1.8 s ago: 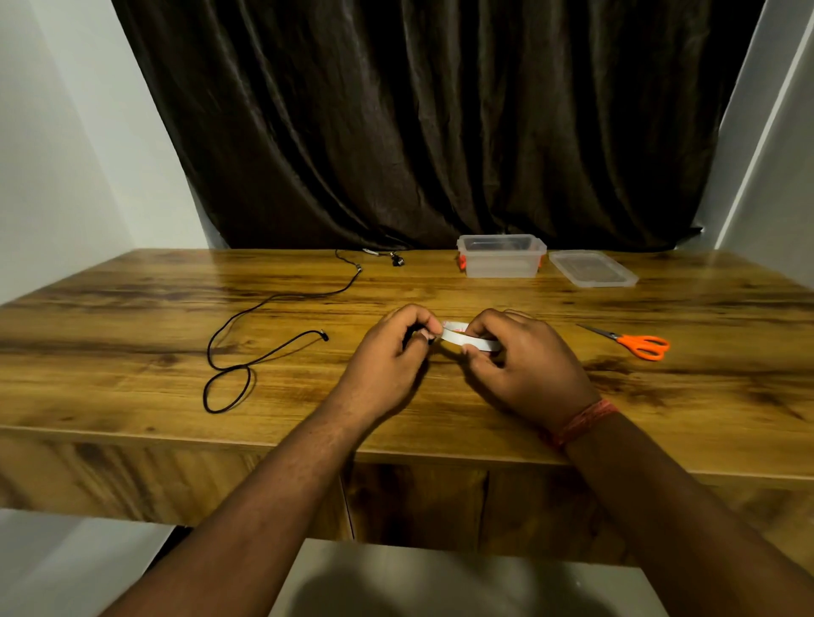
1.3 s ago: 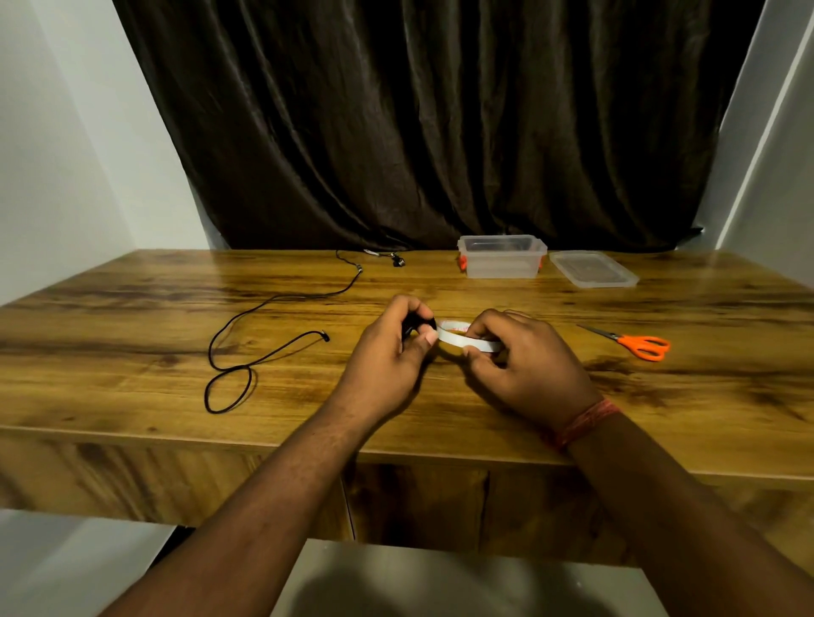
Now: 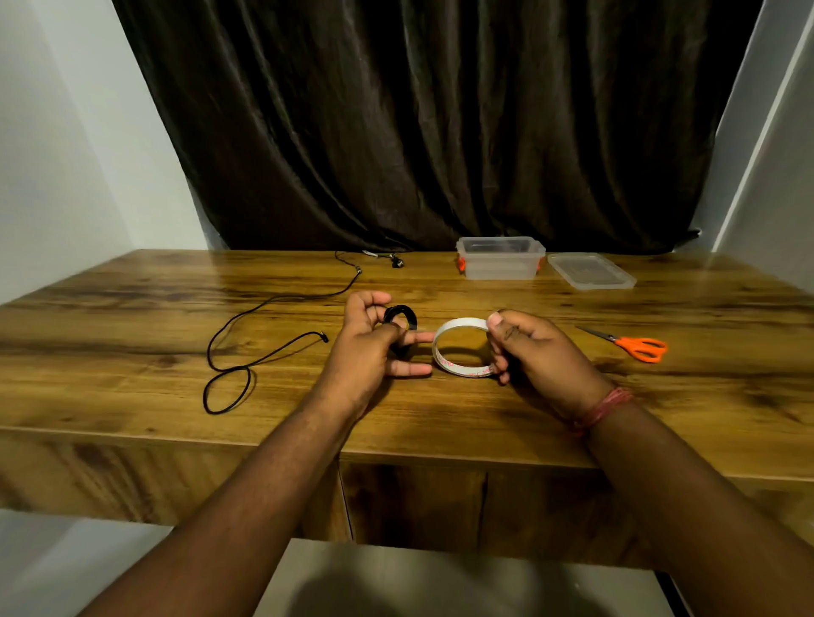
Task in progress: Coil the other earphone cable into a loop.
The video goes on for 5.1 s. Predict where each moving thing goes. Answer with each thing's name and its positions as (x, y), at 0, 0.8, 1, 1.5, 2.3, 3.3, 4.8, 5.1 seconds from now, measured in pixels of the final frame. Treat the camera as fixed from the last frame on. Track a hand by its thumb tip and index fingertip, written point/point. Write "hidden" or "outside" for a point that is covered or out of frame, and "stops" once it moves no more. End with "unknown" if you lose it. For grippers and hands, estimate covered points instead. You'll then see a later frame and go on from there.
white tape roll: (464, 347) (457, 345) (458, 344) (471, 357) (468, 359) (446, 330) (438, 331) (438, 336)
orange-handled scissors: (630, 345) (630, 345) (630, 345) (624, 344) (571, 367) (406, 349) (405, 352) (468, 340)
black coiled earphones: (401, 326) (400, 324) (401, 328) (409, 335) (407, 333) (384, 322) stops
left hand: (399, 321)/(394, 297) (398, 327)/(384, 299) (401, 330)/(386, 299) (408, 337)/(395, 303) (405, 336)/(393, 303) (381, 319)/(367, 301) stops
right hand: (487, 316)/(493, 352) (486, 323)/(479, 350) (483, 323)/(477, 334) (632, 354)/(649, 353) (581, 371)/(601, 367) (407, 348)/(381, 385) (402, 357)/(395, 386) (477, 355)/(471, 370)

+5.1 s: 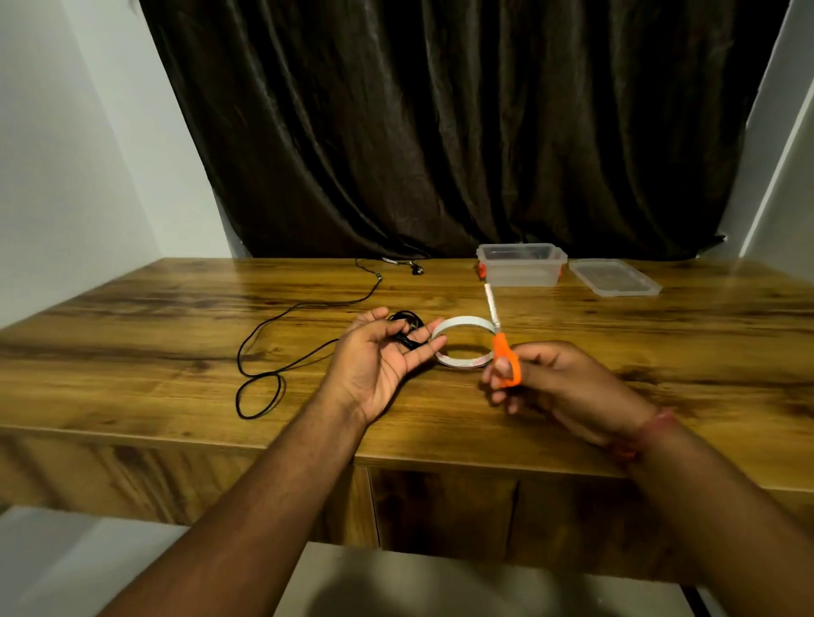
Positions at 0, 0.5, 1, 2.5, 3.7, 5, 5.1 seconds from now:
white tape roll: (466, 342) (474, 343) (478, 346) (563, 342) hidden (575, 351) (575, 351)
orange-handled scissors: (501, 347) (649, 358) hidden (659, 368) stops
black coiled earphones: (407, 328) (412, 330) (417, 332) (424, 341) (439, 356) (430, 343) (432, 344)
left hand: (407, 330)/(393, 307) (412, 332)/(400, 307) (417, 335)/(406, 310) (423, 341)/(411, 311) (436, 346)/(432, 320) (437, 334)/(423, 307) (439, 336)/(426, 309)
right hand: (507, 361)/(501, 377) (651, 359)/(686, 364) (523, 315)/(531, 313) (564, 345)/(557, 341) (509, 336)/(507, 331) (473, 347)/(470, 344) (473, 340)/(472, 343)

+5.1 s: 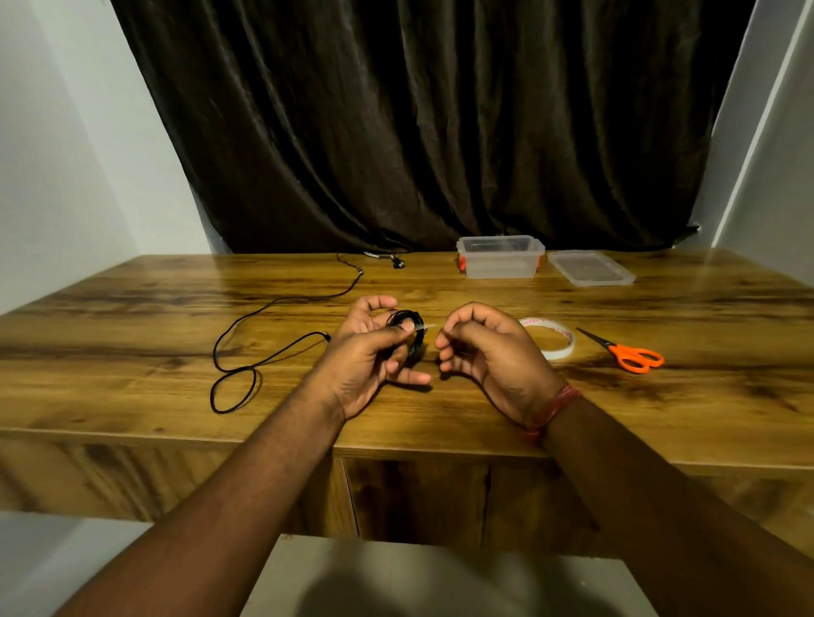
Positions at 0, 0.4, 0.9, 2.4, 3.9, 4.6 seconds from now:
black coiled earphones: (406, 335) (412, 345) (409, 339) (426, 356) stops
short strip of clear tape: (427, 327) (433, 336) (437, 333) (461, 318) hidden hidden
left hand: (412, 327)/(400, 301) (422, 337)/(413, 307) (418, 332)/(407, 304) (424, 330)/(428, 328) (428, 337)/(429, 337) (423, 334)/(426, 334)
right hand: (446, 330)/(444, 333) (448, 324)/(458, 326) (448, 327)/(440, 334) (472, 306)/(464, 317) (457, 343)/(437, 333) (450, 349)/(431, 330)

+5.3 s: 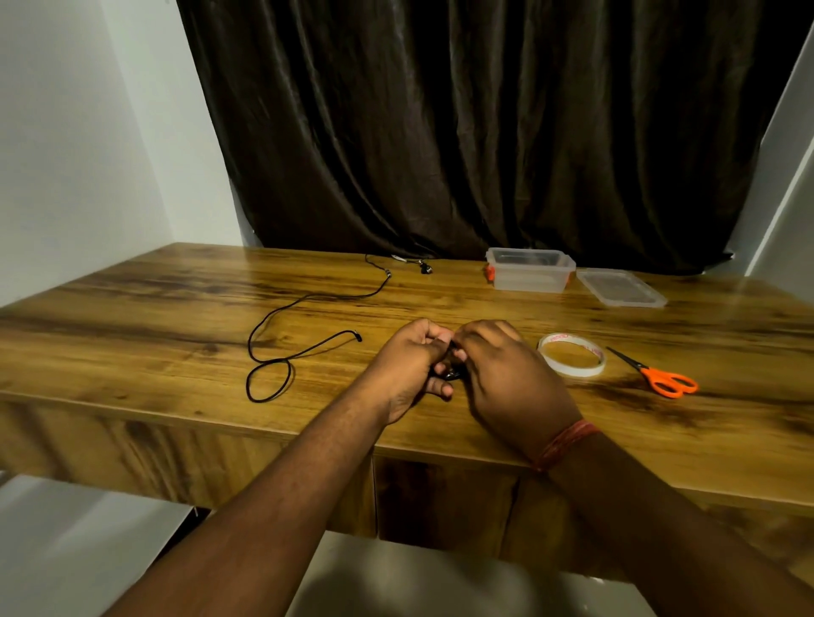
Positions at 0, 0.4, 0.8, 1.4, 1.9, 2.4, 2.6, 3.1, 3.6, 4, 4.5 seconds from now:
black coiled earphones: (454, 365) (436, 357) (454, 348) (472, 349) (479, 348) (475, 344) (474, 343) (492, 373) (492, 376) (487, 368) (473, 360)
left hand: (449, 339)/(455, 340) (444, 318)/(442, 333) (449, 317)/(448, 327) (460, 338)/(458, 326) (466, 340)/(461, 334) (465, 336)/(463, 332) (464, 334)/(464, 333) (483, 359)/(489, 359) (487, 367)/(490, 364) (492, 357)/(488, 358) (477, 343)/(471, 344)
right hand: (464, 357)/(454, 340) (443, 364)/(435, 333) (455, 354)/(455, 325) (468, 344)/(467, 335) (475, 338)/(472, 329) (475, 337)/(474, 330) (475, 340)/(474, 331) (488, 338)/(476, 333) (488, 352)/(479, 330) (497, 338)/(499, 315) (485, 338)/(486, 321)

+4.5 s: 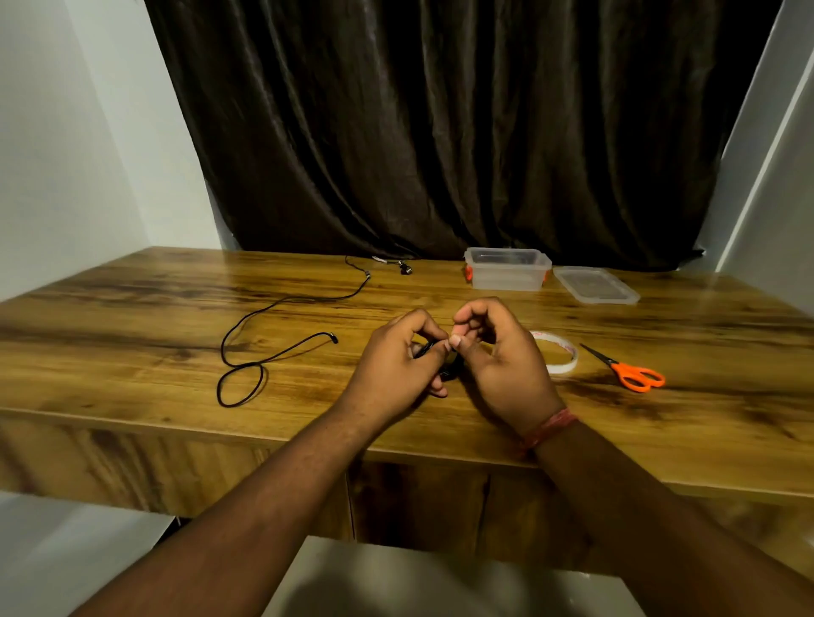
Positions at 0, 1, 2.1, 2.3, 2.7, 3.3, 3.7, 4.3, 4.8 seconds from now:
black coiled earphones: (444, 359) (422, 341) (440, 356) (443, 347) stops
black earphones with long cable: (271, 309) (271, 309) (271, 309) (271, 309) (271, 309) (271, 309) (261, 313) (283, 332) (290, 336)
left hand: (448, 342)/(443, 343) (430, 331)/(433, 331) (441, 344)/(448, 333) (437, 342)/(437, 323) (421, 338)/(426, 336) (415, 324)/(426, 315) (336, 332)/(323, 324) (418, 338)/(416, 317) (407, 323)/(408, 322)
right hand: (456, 337)/(456, 320) (443, 347)/(443, 323) (448, 340)/(450, 336) (462, 333)/(462, 332) (453, 327)/(456, 331) (454, 322)/(459, 322) (412, 346)/(418, 350) (419, 318)/(411, 328) (411, 332)/(400, 331)

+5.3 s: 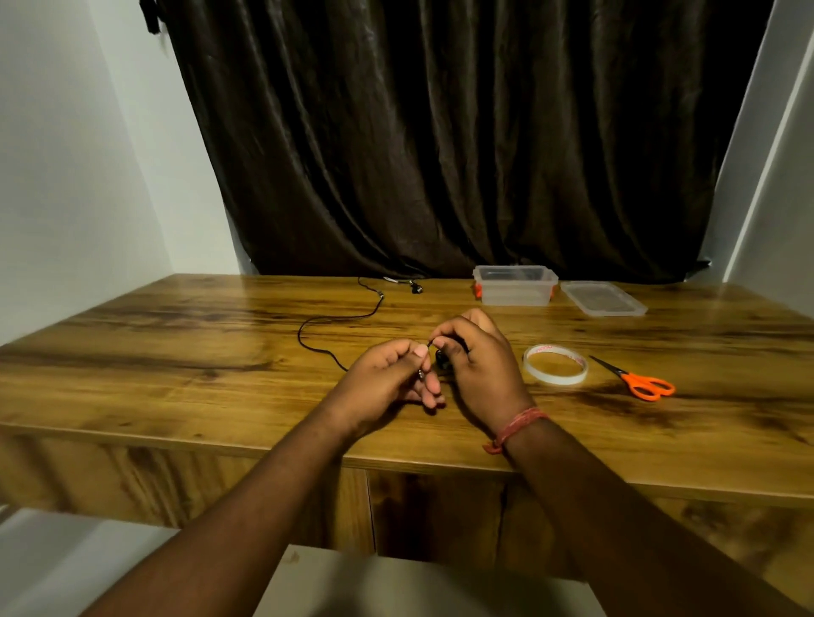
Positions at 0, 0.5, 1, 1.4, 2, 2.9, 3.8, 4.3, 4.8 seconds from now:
black earphones with long cable: (343, 357) (369, 330) (394, 341) (412, 357) (370, 306) (403, 327) (389, 311) (403, 322) (377, 311)
left hand: (426, 349)/(433, 372) (374, 322)/(387, 323) (404, 340)/(415, 352) (415, 351)/(421, 367) (353, 290)/(367, 286) (406, 318)/(417, 335) (390, 308)/(405, 306) (407, 316)/(414, 331) (369, 300)/(386, 298)
right hand: (439, 336)/(430, 340) (397, 374)/(397, 377) (413, 358)/(409, 359) (429, 335)/(424, 341) (403, 329)/(389, 330) (420, 308)/(418, 310) (398, 338)/(394, 335) (418, 324)/(407, 322) (395, 342)/(400, 345)

